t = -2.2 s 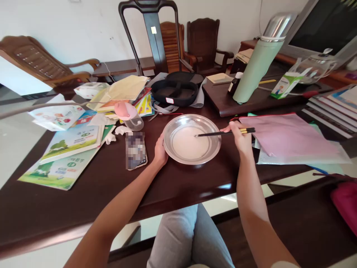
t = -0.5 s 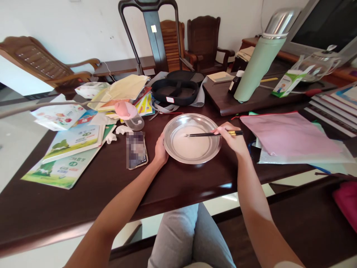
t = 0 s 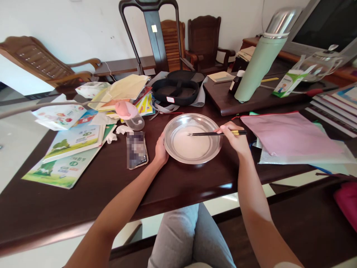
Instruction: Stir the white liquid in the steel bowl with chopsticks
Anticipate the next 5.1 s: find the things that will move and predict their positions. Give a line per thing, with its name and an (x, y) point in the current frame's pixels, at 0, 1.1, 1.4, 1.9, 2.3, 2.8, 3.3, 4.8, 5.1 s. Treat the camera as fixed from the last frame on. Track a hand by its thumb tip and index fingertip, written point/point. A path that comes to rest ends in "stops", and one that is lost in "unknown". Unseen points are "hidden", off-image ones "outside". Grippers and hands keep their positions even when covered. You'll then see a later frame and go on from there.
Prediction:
pair of black chopsticks with gold bands: (218, 133) (228, 133) (213, 136) (214, 136) (211, 140) (211, 138) (212, 137) (215, 134) (216, 138)
right hand: (220, 126)/(217, 135) (233, 120)/(228, 133) (216, 130)/(215, 138) (216, 129)/(214, 137) (215, 132)/(213, 140) (215, 131)/(213, 139) (215, 131)/(213, 138) (219, 127)/(216, 135) (219, 128)/(218, 138)

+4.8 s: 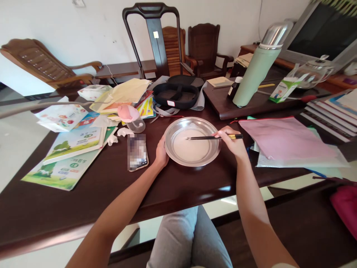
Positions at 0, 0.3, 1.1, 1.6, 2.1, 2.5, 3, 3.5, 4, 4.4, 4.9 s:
pair of black chopsticks with gold bands: (215, 138) (216, 141) (225, 139) (221, 141) (217, 142) (220, 142) (216, 142) (212, 140) (214, 139) (212, 142) (215, 138)
right hand: (218, 131)/(216, 139) (219, 132)/(217, 142) (229, 126)/(225, 139) (224, 129)/(222, 141) (220, 132)/(218, 142) (222, 131)/(220, 142) (219, 132)/(217, 142) (216, 133)/(214, 141) (218, 132)/(216, 139) (216, 134)/(215, 142) (219, 131)/(217, 139)

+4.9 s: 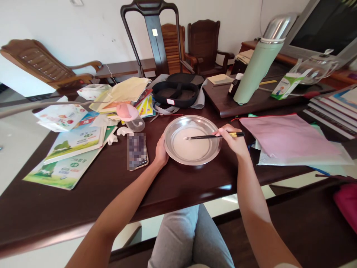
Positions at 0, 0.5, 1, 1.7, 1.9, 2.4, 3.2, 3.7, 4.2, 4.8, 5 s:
pair of black chopsticks with gold bands: (215, 136) (222, 136) (223, 135) (213, 140) (224, 135) (225, 136) (222, 135) (226, 135) (227, 137) (214, 140) (225, 134)
right hand: (219, 129)/(217, 137) (222, 127)/(220, 136) (226, 125)/(223, 136) (216, 132)/(215, 141) (227, 125)/(223, 136) (229, 124)/(225, 137) (226, 125)/(222, 135) (231, 123)/(226, 136) (231, 124)/(226, 137) (217, 131)/(215, 140) (228, 124)/(224, 136)

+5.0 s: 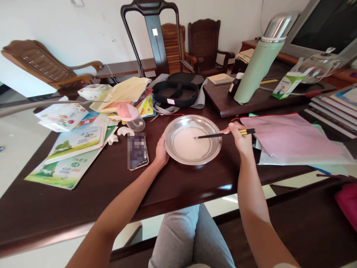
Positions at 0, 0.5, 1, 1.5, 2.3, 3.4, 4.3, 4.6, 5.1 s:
pair of black chopsticks with gold bands: (225, 134) (227, 136) (227, 137) (225, 138) (226, 134) (220, 140) (221, 140) (228, 134) (227, 136)
right hand: (228, 123)/(224, 135) (231, 123)/(226, 136) (232, 124)/(227, 137) (228, 125)/(225, 138) (229, 123)/(225, 135) (222, 128)/(221, 140) (224, 128)/(221, 140) (232, 122)/(227, 134) (232, 123)/(227, 136)

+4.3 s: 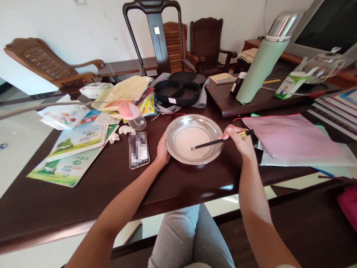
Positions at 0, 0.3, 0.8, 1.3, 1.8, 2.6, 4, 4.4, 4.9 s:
pair of black chopsticks with gold bands: (223, 140) (230, 134) (230, 136) stops
right hand: (226, 128)/(223, 140) (234, 122)/(229, 134) (234, 123)/(229, 136) (233, 123)/(229, 137) (230, 126)/(226, 139) (232, 123)/(228, 136) stops

